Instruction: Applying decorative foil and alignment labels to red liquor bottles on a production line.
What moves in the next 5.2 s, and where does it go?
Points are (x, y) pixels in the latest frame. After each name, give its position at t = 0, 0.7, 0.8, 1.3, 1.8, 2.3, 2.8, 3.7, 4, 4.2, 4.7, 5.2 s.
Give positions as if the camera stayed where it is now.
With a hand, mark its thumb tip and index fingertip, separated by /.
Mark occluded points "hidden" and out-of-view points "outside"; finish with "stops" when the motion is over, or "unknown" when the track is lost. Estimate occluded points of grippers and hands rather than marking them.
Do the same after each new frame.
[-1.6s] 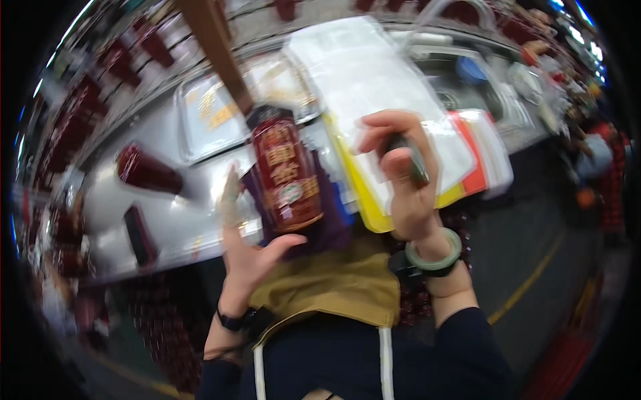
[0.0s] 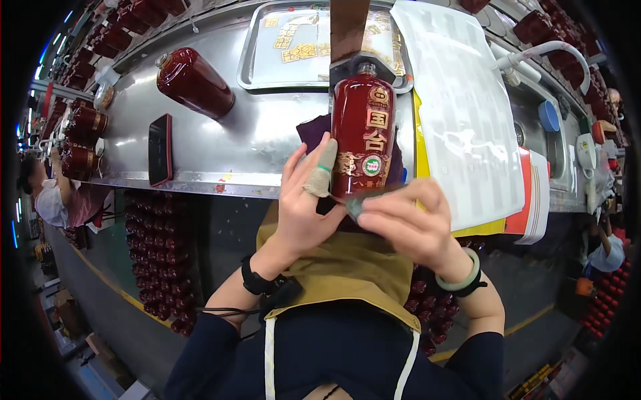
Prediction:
dark green squeegee card: (363, 203) (367, 188) (376, 174) (380, 113) (385, 80) (346, 204) (363, 188) (360, 220) (434, 202) (443, 202) (459, 201) (447, 208)
left hand: (352, 198)/(341, 148) (359, 198)/(341, 145) (362, 199)/(339, 142) (364, 201)/(323, 131) (352, 200)/(329, 138) (356, 194)/(337, 132) (344, 197)/(331, 144) (350, 198)/(332, 136) (363, 197)/(368, 157) (353, 202)/(337, 152) (291, 67)/(283, 46) (297, 54)/(294, 51)
right hand: (381, 225)/(367, 214) (390, 212)/(375, 194) (389, 210)/(375, 190) (393, 126)/(390, 106) (399, 95)/(394, 80) (370, 217)/(354, 222) (378, 207)/(365, 201) (379, 218)/(372, 216) (438, 204)/(450, 190) (448, 203)/(452, 187) (435, 183)/(447, 189) (424, 191)/(435, 195)

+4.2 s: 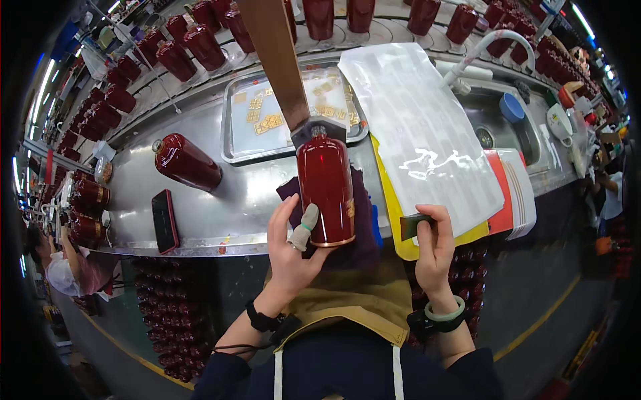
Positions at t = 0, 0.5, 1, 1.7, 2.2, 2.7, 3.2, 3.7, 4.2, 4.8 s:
dark green squeegee card: (414, 225) (428, 220) (419, 229) (361, 222) (387, 205) (412, 188) (434, 172) (372, 184) (372, 177) (374, 178)
square gold character decal: hidden hidden hidden hidden hidden hidden (395, 171) (337, 185) stops
left hand: (337, 244)/(313, 204) (265, 137)/(255, 119) (270, 122)/(266, 120) (293, 206)/(300, 177) (309, 218)/(305, 186) (329, 263)/(286, 186) (345, 242)/(313, 185) (322, 189)/(297, 158) (323, 183)/(311, 160) (323, 179)/(313, 159)
right hand: (419, 225)/(418, 209) (403, 211)/(415, 213) (395, 220)/(406, 221) (329, 230)/(341, 203) (364, 207)/(369, 198) (485, 122)/(489, 121) (401, 168)/(409, 166) (343, 181)/(357, 176) (342, 170)/(356, 171) (342, 173)/(357, 172)

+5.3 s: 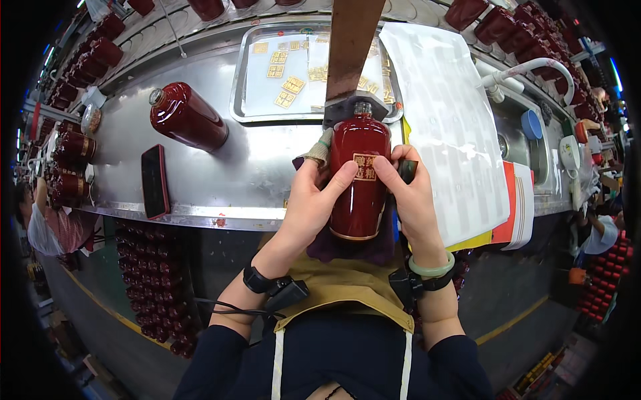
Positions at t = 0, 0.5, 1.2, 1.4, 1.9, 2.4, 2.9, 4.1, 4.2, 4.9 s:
dark green squeegee card: (408, 170) (408, 170) (409, 169) (406, 169) (407, 169) (408, 170) (408, 171) (379, 214) stops
left hand: (355, 164)/(340, 134) (355, 164)/(339, 134) (337, 152)/(341, 136) (352, 160)/(340, 133) unknown
right hand: (374, 161)/(388, 159) (374, 162)/(388, 158) (378, 159)/(387, 155) (374, 161)/(385, 155) (372, 162)/(387, 156) (374, 163)/(387, 156) (372, 165)/(387, 155) (378, 200)/(381, 183) stops

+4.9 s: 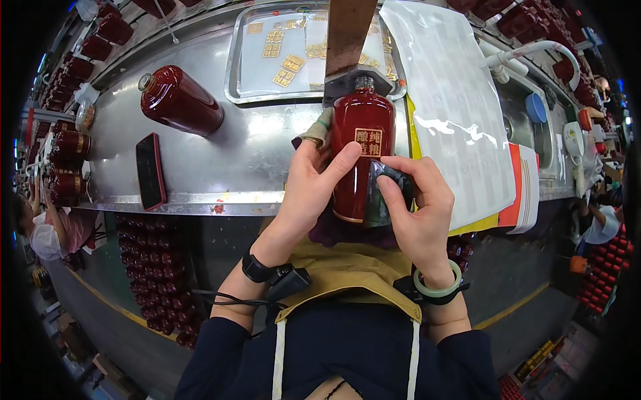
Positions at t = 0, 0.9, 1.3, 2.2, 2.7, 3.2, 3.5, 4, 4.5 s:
dark green squeegee card: (387, 194) (393, 193) (434, 162) (402, 128) (382, 109) (405, 140) (417, 159) (435, 189) (391, 226)
left hand: (358, 145)/(340, 113) (321, 133)/(320, 112) (340, 137)/(325, 109) (274, 148)/(294, 117) (259, 144)/(295, 117) (264, 137)/(303, 113) (243, 147)/(290, 116) (342, 225)/(315, 166) (349, 201)/(332, 148)
right hand: (383, 180)/(386, 163) (396, 178)/(399, 159) (439, 146)/(435, 134) (366, 183)/(346, 163) (397, 130)/(387, 120) (362, 184)/(341, 172) (367, 123)/(354, 107) (438, 179)/(447, 156) (388, 219)/(399, 207)

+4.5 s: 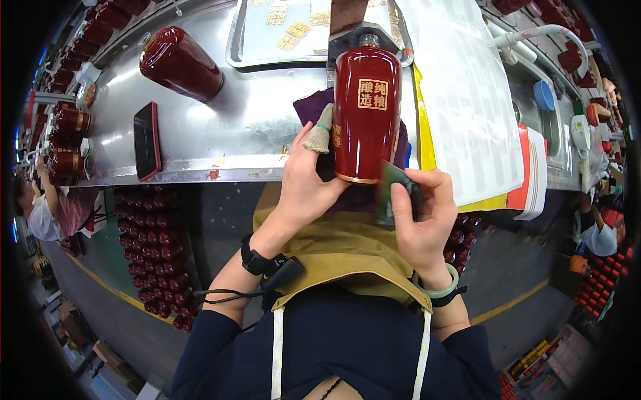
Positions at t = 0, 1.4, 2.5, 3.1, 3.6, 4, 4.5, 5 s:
dark green squeegee card: (397, 194) (390, 192) (395, 194) (395, 197) (363, 197) (346, 213) (344, 222) (349, 225)
square gold character decal: (373, 94) (399, 98) hidden hidden hidden hidden hidden hidden
left hand: (352, 169)/(336, 111) (357, 178)/(349, 126) (354, 171)/(338, 121) (358, 180)/(344, 127) (357, 174)/(343, 124) (349, 172)/(344, 133) (359, 172)/(335, 119) (357, 173)/(346, 122)
right hand: (394, 186)/(406, 173) (386, 182)/(401, 171) (391, 186)/(406, 172) (392, 191)/(406, 179) (380, 212)/(369, 208) (373, 227)/(354, 216) (370, 228)/(356, 223) (369, 229)/(362, 222)

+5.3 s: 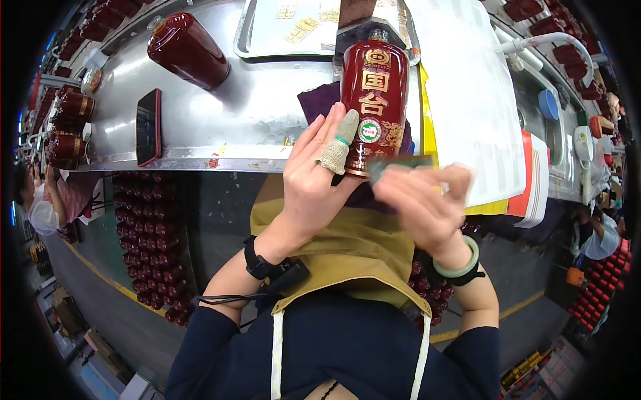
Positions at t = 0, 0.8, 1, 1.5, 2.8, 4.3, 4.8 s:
dark green squeegee card: (395, 167) (421, 147) (454, 151) (354, 208) (404, 160) (423, 190) (396, 200)
square gold character decal: hidden hidden hidden hidden (380, 87) (349, 83) (358, 82)
left hand: (358, 166)/(353, 114) (353, 172)/(340, 120) (352, 176)/(356, 166) (358, 171)/(348, 140) (356, 173)/(335, 114) (354, 167)/(341, 118) (357, 168)/(349, 127)
right hand: (393, 194)/(386, 180) (413, 152)/(424, 138) (444, 149)/(462, 143) (368, 218)/(368, 206) (402, 166)/(410, 155) (412, 185)/(431, 170) (394, 188)/(405, 178)

